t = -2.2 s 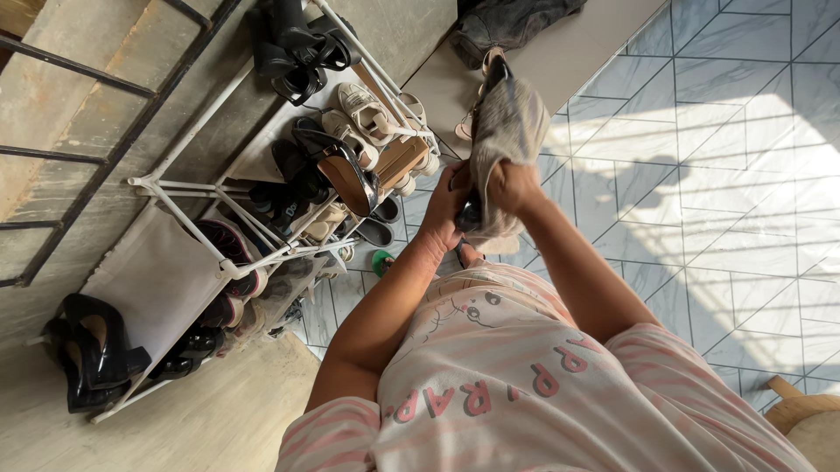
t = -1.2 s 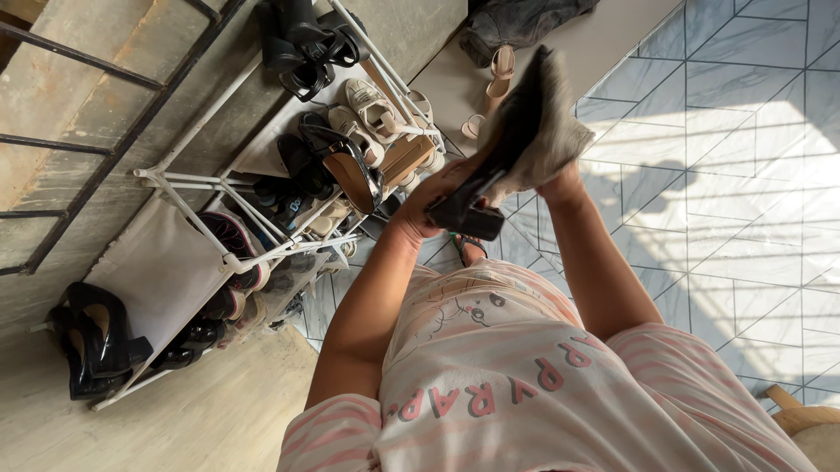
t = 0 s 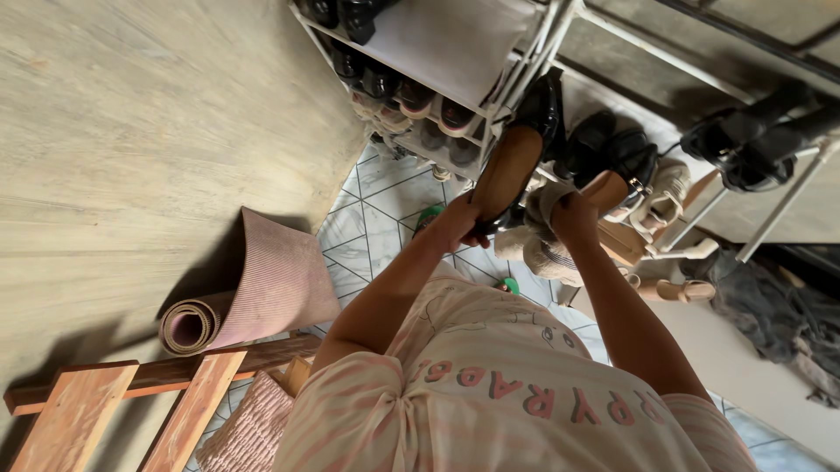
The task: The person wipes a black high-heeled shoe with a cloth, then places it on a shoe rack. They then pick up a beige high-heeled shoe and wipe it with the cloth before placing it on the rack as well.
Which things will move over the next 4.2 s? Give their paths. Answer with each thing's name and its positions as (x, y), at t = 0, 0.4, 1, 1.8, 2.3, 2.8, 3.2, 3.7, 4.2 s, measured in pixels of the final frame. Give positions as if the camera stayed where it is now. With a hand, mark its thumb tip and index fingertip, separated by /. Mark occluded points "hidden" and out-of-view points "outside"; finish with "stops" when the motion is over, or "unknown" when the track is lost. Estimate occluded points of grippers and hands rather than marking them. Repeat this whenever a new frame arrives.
black buckled high-heeled shoe: (520, 155) (429, 28) outside outside stops
black buckled high-heeled shoe: (614, 180) (614, 180) (614, 180) (614, 180) (607, 158) (606, 172) (677, 225) (730, 309) (657, 318)
grey striped cloth: (547, 216) (450, 140) (421, 92) (549, 203) (577, 306) (558, 246) (565, 289) (620, 313) (623, 305)
left hand: (480, 211)/(490, 197) (414, 83)/(416, 86) (412, 7)/(409, 37) (501, 187)/(503, 165) (552, 214)/(553, 201) (545, 241)/(551, 237) (574, 264)/(565, 255) (588, 303)/(590, 294) (569, 324)/(567, 309)
right hand: (556, 196)/(557, 198) (435, 134)/(442, 117) (410, 64)/(422, 62) (583, 221)/(574, 193) (614, 326)/(612, 304) (556, 242)/(555, 234) (585, 286)/(583, 282) (567, 288)/(611, 298) (595, 313)/(631, 321)

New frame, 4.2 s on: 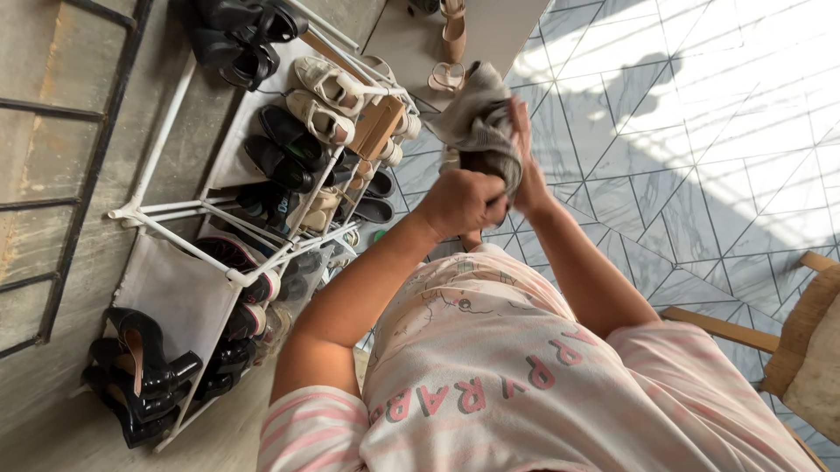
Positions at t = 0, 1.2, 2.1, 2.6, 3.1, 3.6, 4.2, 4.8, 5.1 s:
black buckled high-heeled shoe: (483, 160) (479, 136) (497, 159) (497, 211) (507, 173) (504, 200) (490, 192) (476, 192) (457, 197)
grey striped cloth: (480, 121) (596, 95) (563, 115) (482, 172) (523, 143) (494, 160) (475, 147) (454, 156) (446, 165)
left hand: (503, 201)/(487, 202) (446, 165)/(451, 141) (483, 167)/(476, 151) (524, 198)/(519, 152) (520, 206)/(504, 177) (517, 216)/(515, 198) (508, 204)/(501, 184) (492, 208)/(485, 192) (472, 223)/(459, 198)
right hand: (491, 151)/(498, 110) (654, 75)/(636, 54) (586, 89)/(583, 83) (488, 153)/(489, 147) (551, 130)/(534, 134) (530, 130)/(515, 150) (489, 152)/(488, 146) (468, 162)/(467, 159) (484, 142)/(471, 155)

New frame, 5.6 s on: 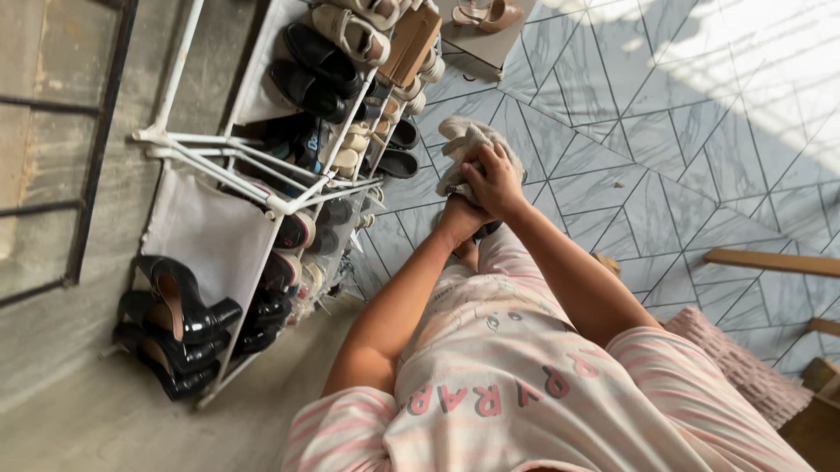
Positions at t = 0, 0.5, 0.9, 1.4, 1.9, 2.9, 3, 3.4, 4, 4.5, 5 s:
black buckled high-heeled shoe: (483, 216) (478, 206) (459, 196) (473, 195) (477, 157) (516, 60) (518, 25) outside outside outside (501, 38)
grey striped cloth: (476, 152) (494, 170) (486, 159) (477, 176) (454, 161) (490, 102) (492, 83) (498, 45) outside (453, 2) (515, 91)
left hand: (503, 212)/(491, 181) (488, 218)/(473, 196) (467, 188)/(472, 184) (455, 201)/(466, 195) (447, 186)/(463, 188) (463, 159)/(458, 157) (468, 164)/(464, 162) (477, 102)/(476, 102) (469, 77)/(463, 76) (463, 62)/(457, 61) (500, 46)/(488, 57)
right hand: (467, 165)/(471, 157) (522, 169)/(520, 161) (469, 226)/(477, 184) (488, 210)/(498, 201) (452, 203)/(466, 185) (520, 113)/(521, 101) (522, 85)/(525, 73) (520, 43)/(523, 32) outside (479, 17)/outside (548, 101)/(527, 78)

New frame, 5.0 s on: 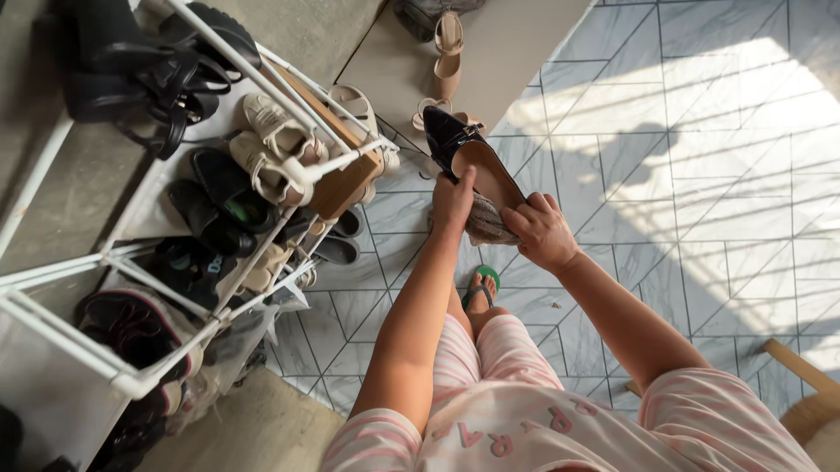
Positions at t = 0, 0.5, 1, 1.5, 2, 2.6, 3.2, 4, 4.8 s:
black buckled high-heeled shoe: (475, 161) (459, 217) (477, 327) (445, 318) (464, 336) (485, 315) (494, 307) (485, 284) (461, 277)
grey striped cloth: (486, 223) (571, 287) (527, 250) (533, 298) (544, 272) (548, 298) (527, 318) (505, 304) (542, 348)
left hand: (473, 168)/(458, 172) (444, 209)/(435, 199) (494, 293)/(477, 281) (419, 311)/(419, 300) (450, 324)/(445, 309) (483, 312)/(444, 282) (464, 347)/(418, 305) (443, 330)/(435, 299) (416, 314)/(432, 297)
right hand: (520, 239)/(500, 214) (618, 279)/(622, 263) (496, 266)/(513, 255) (565, 312)/(568, 290) (518, 273)/(534, 258) (508, 321)/(513, 296) (558, 304)/(547, 269) (523, 292)/(520, 279) (539, 355)/(527, 311)

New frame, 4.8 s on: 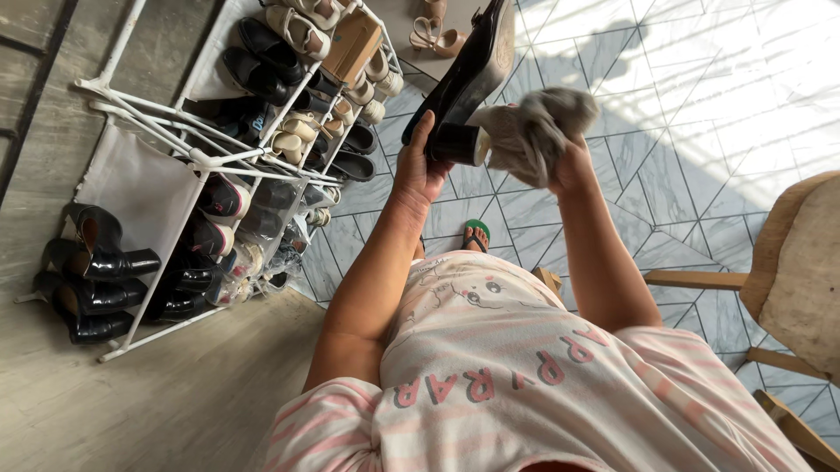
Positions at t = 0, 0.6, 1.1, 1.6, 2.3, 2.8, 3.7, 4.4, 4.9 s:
black buckled high-heeled shoe: (466, 81) (532, 143) (450, 177) (438, 196) (369, 198) (289, 226) (140, 223) stops
grey striped cloth: (538, 131) (573, 143) (548, 90) (451, 178) (402, 173) (309, 97) (321, 152) (359, 80) (301, 140)
left hand: (430, 116)/(444, 114) (494, 184)/(470, 149) (452, 204)/(433, 172) (437, 194)/(419, 157) (391, 208)/(337, 172) (317, 235)/(255, 222) (197, 220)/(169, 253) (187, 217)/(154, 249) (193, 214)/(164, 248)
right hand: (535, 130)/(523, 105) (622, 111)/(581, 95) (578, 85)/(533, 89) (437, 189)/(431, 173) (394, 173)/(380, 150) (304, 156)/(277, 122) (312, 142)/(309, 131) outside/(323, 24) (305, 65)/(281, 78)

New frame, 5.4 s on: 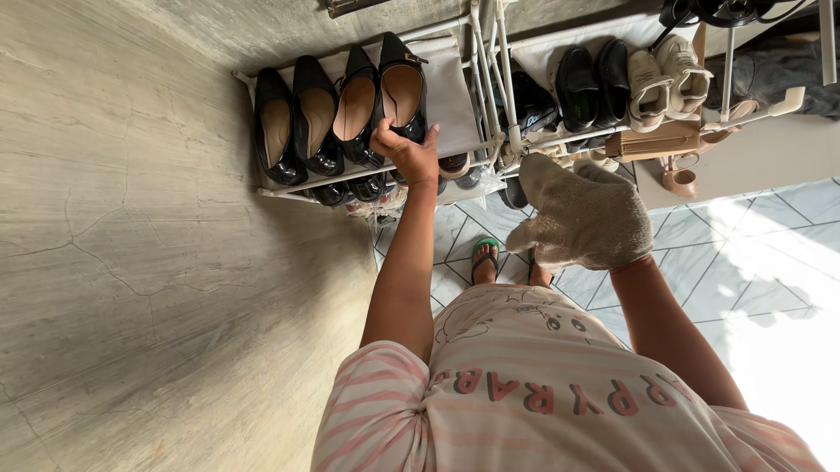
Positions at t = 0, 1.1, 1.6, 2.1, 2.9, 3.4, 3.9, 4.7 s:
black buckled high-heeled shoe: (402, 89) (436, 57) stops
grey striped cloth: (584, 214) (640, 254) (671, 252) (749, 237) (700, 229) (768, 245) (791, 235) (821, 237)
beige ankle-strap high-heeled shoe: (679, 180) (679, 180) (679, 180) (679, 180) (679, 180) (698, 200) (801, 232) (767, 258)
left hand: (436, 127)/(386, 117) (568, 213)/(571, 179) (690, 205)/(704, 173) (728, 206)/(738, 194) (642, 176)/(655, 165) (664, 221)/(661, 208) (749, 245)/(779, 231) (739, 255)/(724, 258)
right hand: (556, 204)/(561, 182) (655, 235)/(640, 228) (700, 254)/(691, 248) (764, 262)/(749, 251) (703, 240)/(708, 241) (764, 235)/(769, 236) (778, 218)/(789, 219) (820, 225)/(834, 221)

